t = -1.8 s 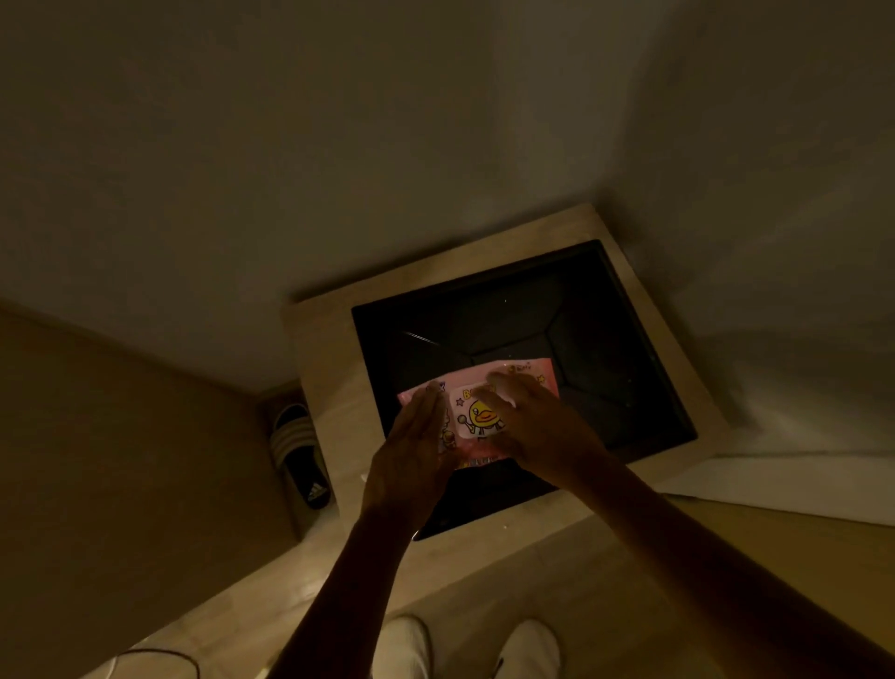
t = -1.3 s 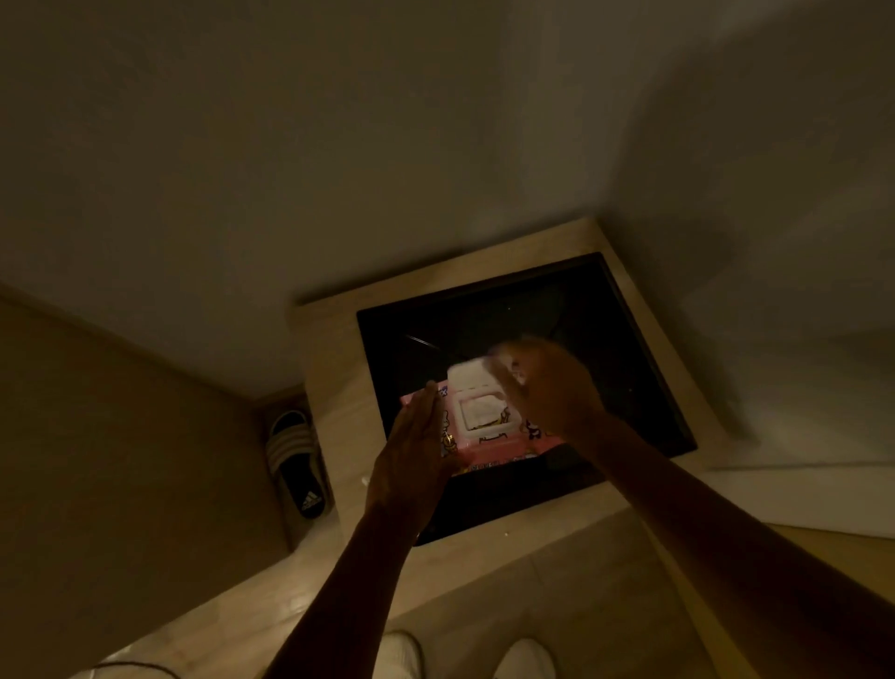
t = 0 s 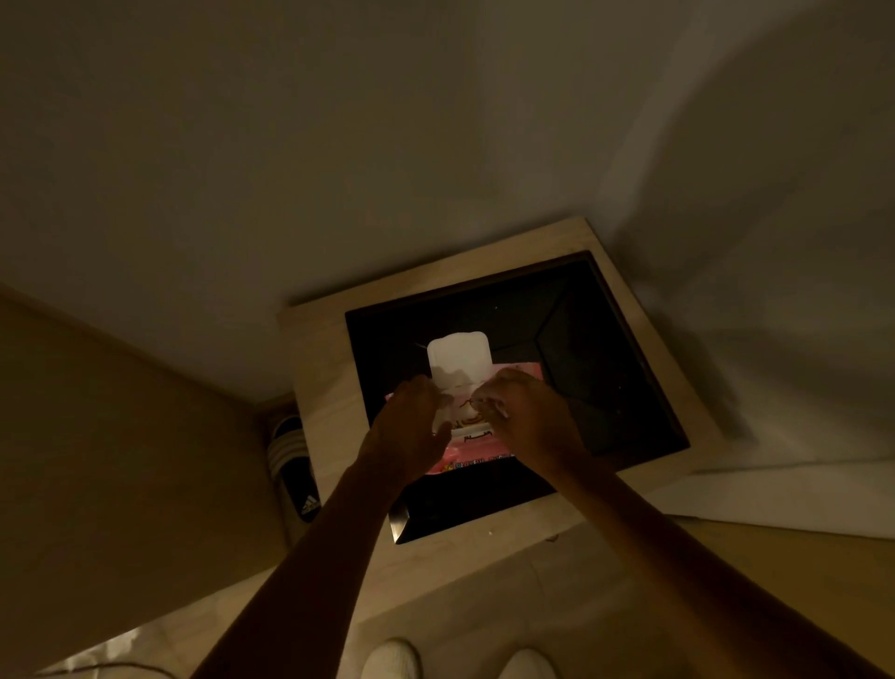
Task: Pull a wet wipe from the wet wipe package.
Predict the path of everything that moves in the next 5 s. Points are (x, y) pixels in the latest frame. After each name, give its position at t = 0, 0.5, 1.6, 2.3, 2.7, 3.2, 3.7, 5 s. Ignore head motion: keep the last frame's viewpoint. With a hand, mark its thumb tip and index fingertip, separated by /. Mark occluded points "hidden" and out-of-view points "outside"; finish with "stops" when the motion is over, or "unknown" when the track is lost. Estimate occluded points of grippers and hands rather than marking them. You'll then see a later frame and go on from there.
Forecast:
white wet wipe: hidden hidden hidden hidden hidden (484, 406) (497, 383) (516, 367)
left hand: (451, 423)/(447, 391) (459, 423)/(445, 387) (471, 424)/(447, 386) (464, 423)/(439, 384) (466, 425)/(443, 386) (474, 427)/(447, 393) (474, 421)/(442, 388) (467, 415)/(447, 389)
right hand: (477, 402)/(476, 398) (472, 424)/(471, 411) (484, 402)/(478, 410) (490, 393)/(484, 405) (481, 423)/(484, 408) (494, 397)/(492, 410) (523, 354)/(521, 365) (549, 336)/(542, 326)

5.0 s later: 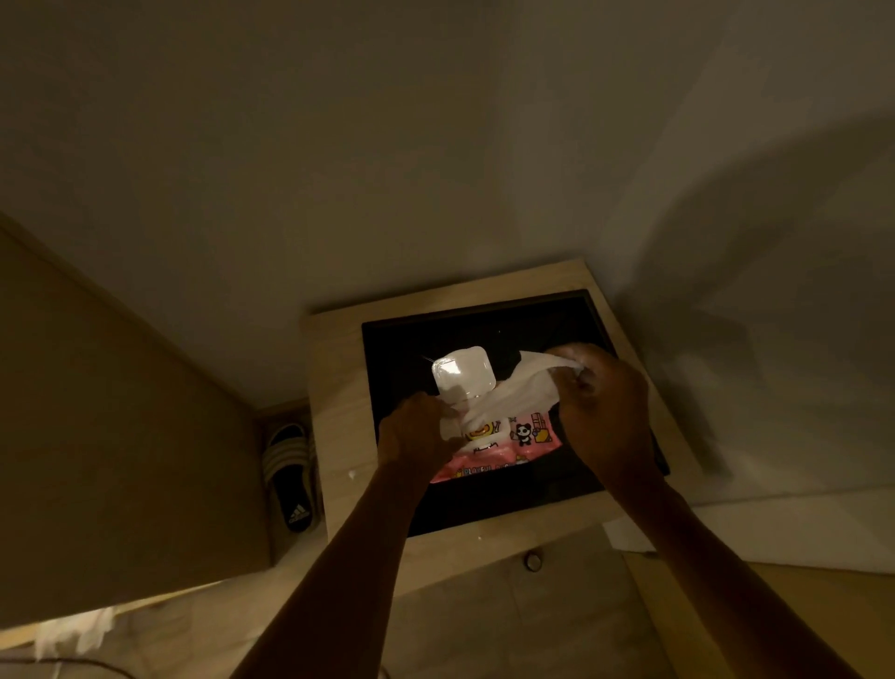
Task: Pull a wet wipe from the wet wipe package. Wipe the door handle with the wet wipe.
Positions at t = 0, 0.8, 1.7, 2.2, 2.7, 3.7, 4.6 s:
pink wet wipe package: (480, 435) (498, 423) (494, 430) (499, 448) stops
white wet wipe: (523, 388) (536, 376) (785, 232) hidden hidden hidden hidden
left hand: (470, 434)/(453, 408) (500, 430)/(477, 386) (586, 413)/(557, 357) unknown
right hand: (556, 361)/(550, 352) (569, 349)/(562, 335) (889, 106)/(851, 123) unknown

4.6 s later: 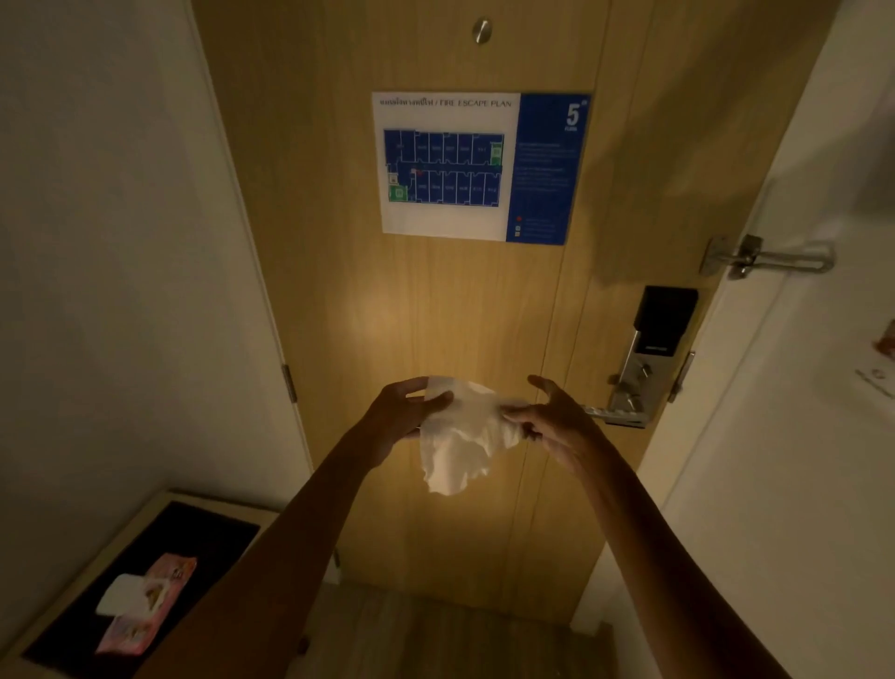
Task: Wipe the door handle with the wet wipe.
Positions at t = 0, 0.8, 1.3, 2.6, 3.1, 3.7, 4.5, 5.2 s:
white wet wipe: (464, 431) (495, 429) (523, 439) (646, 452) (689, 412) (641, 402) (616, 397) (608, 400)
left hand: (454, 394)/(450, 383) (469, 403)/(465, 396) (491, 410)/(485, 402) (601, 414)/(597, 415) (571, 409)/(579, 408) stops
right hand: (498, 416)/(526, 381) (537, 391)/(526, 383) (545, 405)/(550, 400) (674, 437)/(665, 432) (695, 417)/(682, 422) (606, 417)/(615, 391) (593, 403)/(591, 405) (587, 414)/(587, 401)

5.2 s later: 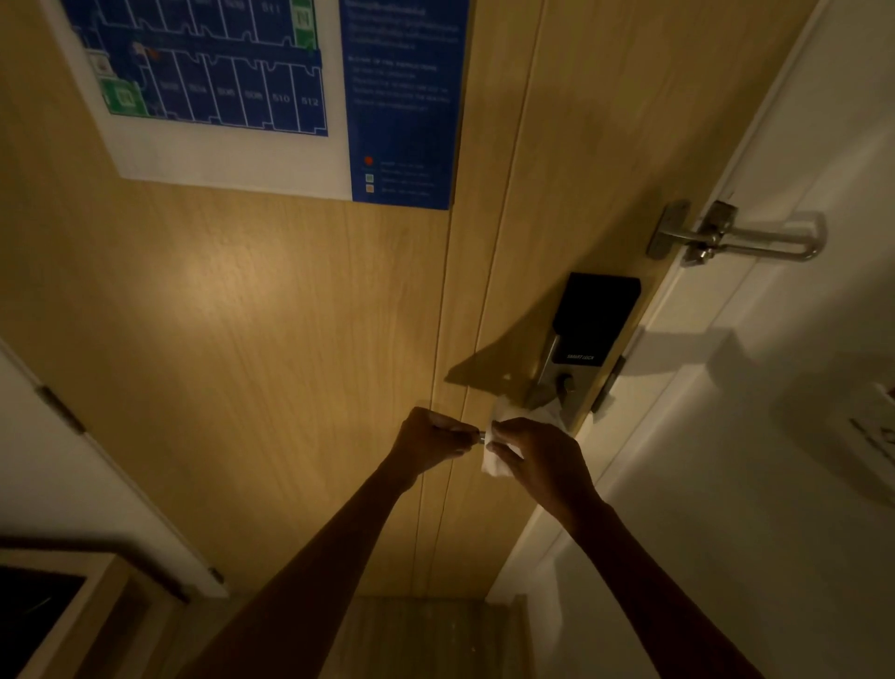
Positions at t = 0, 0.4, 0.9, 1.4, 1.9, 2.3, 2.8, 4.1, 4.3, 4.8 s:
white wet wipe: (517, 427) (525, 430) (497, 447) (537, 429) (547, 426) (541, 429) (502, 437) (490, 456) stops
right hand: (490, 449)/(491, 428) (493, 447)/(496, 422) (489, 457)/(486, 425) (522, 459)/(518, 423) (546, 456)/(539, 417) (542, 457)/(531, 426) (498, 426)/(495, 411) (494, 433)/(497, 440) (491, 433)/(491, 433) (499, 440)/(493, 426)

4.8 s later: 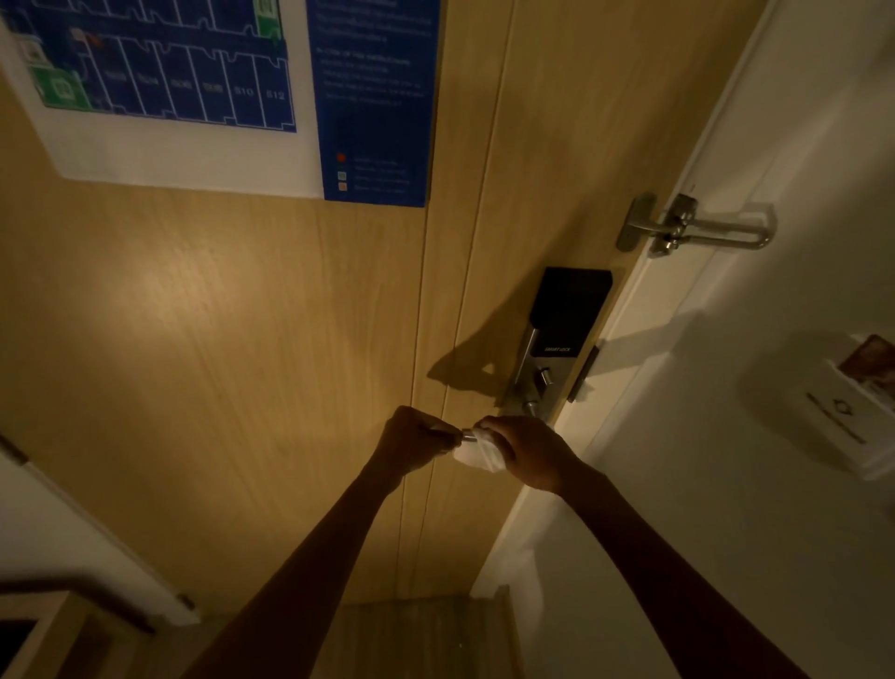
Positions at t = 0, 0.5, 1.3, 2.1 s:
white wet wipe: (480, 451) (475, 450) (470, 433) (466, 442)
right hand: (483, 436)/(475, 422) (466, 435)/(462, 427) (470, 450)/(468, 428) (464, 449)/(463, 436)

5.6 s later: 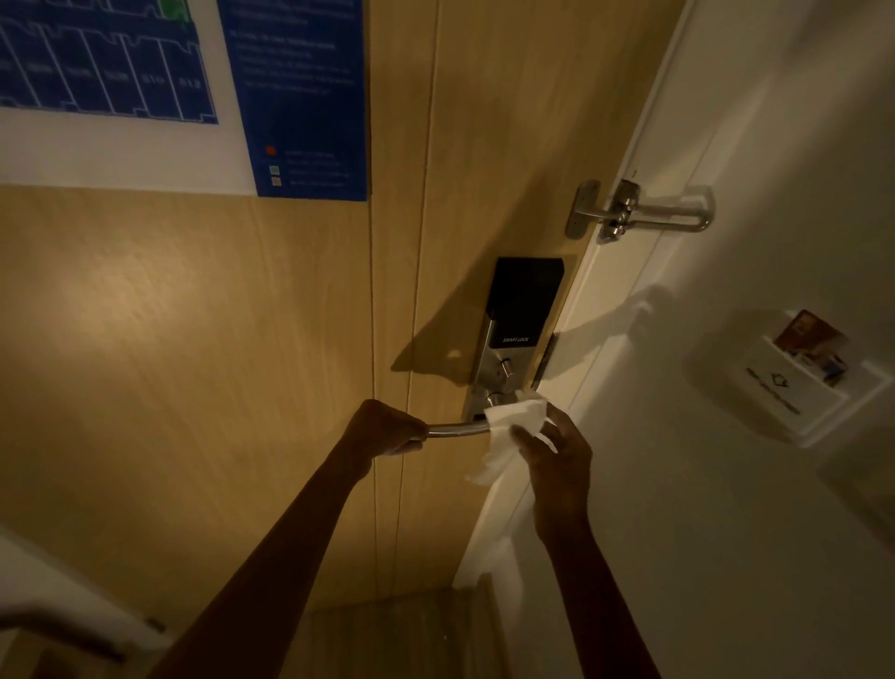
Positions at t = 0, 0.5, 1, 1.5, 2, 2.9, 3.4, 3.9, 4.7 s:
white wet wipe: hidden hidden (494, 429) (495, 421) (483, 425) (432, 443) (452, 439) (438, 440) (439, 440)

